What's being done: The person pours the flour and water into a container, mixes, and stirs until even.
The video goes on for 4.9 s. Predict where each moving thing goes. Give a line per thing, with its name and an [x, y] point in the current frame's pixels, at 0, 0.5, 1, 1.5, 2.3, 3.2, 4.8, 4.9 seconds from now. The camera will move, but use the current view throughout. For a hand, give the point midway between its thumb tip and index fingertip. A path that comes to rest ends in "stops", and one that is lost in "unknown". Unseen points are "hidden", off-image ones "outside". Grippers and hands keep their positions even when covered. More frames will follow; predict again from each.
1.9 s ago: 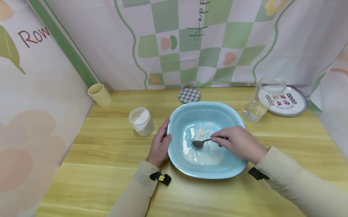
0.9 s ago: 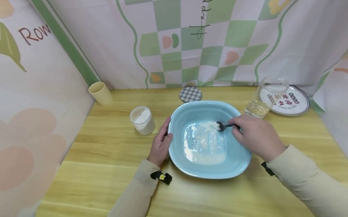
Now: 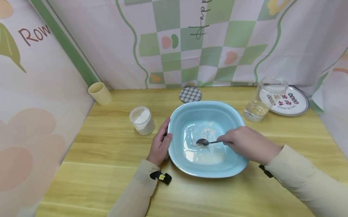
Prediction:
metal spoon: [214, 142] [224, 125] [216, 142] [219, 149] [224, 136] [221, 150] hidden hidden
right hand: [227, 143] [237, 128] [230, 144] [232, 148] [230, 140] [223, 150] unknown

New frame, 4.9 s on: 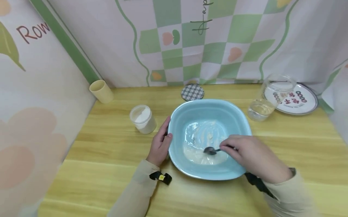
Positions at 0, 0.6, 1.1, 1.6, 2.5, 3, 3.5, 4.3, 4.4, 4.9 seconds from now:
metal spoon: hidden [207, 150] [220, 146] [222, 149] hidden hidden [211, 151] [223, 141] [223, 141] [225, 150]

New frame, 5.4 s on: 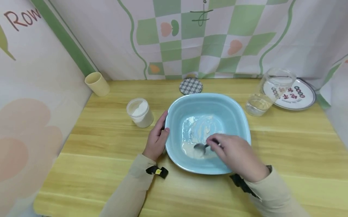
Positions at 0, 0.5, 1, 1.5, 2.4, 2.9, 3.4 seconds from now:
metal spoon: [207, 145] [213, 143] [212, 141] [221, 134] [234, 131] [213, 148] [209, 132]
right hand: [218, 139] [221, 140] [221, 144] [226, 141] [241, 129] [224, 145] [224, 137]

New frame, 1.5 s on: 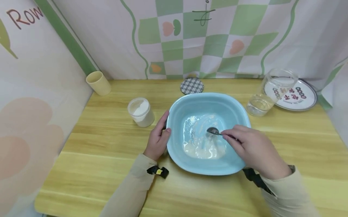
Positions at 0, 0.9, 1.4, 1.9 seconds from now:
metal spoon: [222, 134] [236, 131] [214, 148] [210, 132]
right hand: [227, 141] [243, 129] [225, 145] [225, 138]

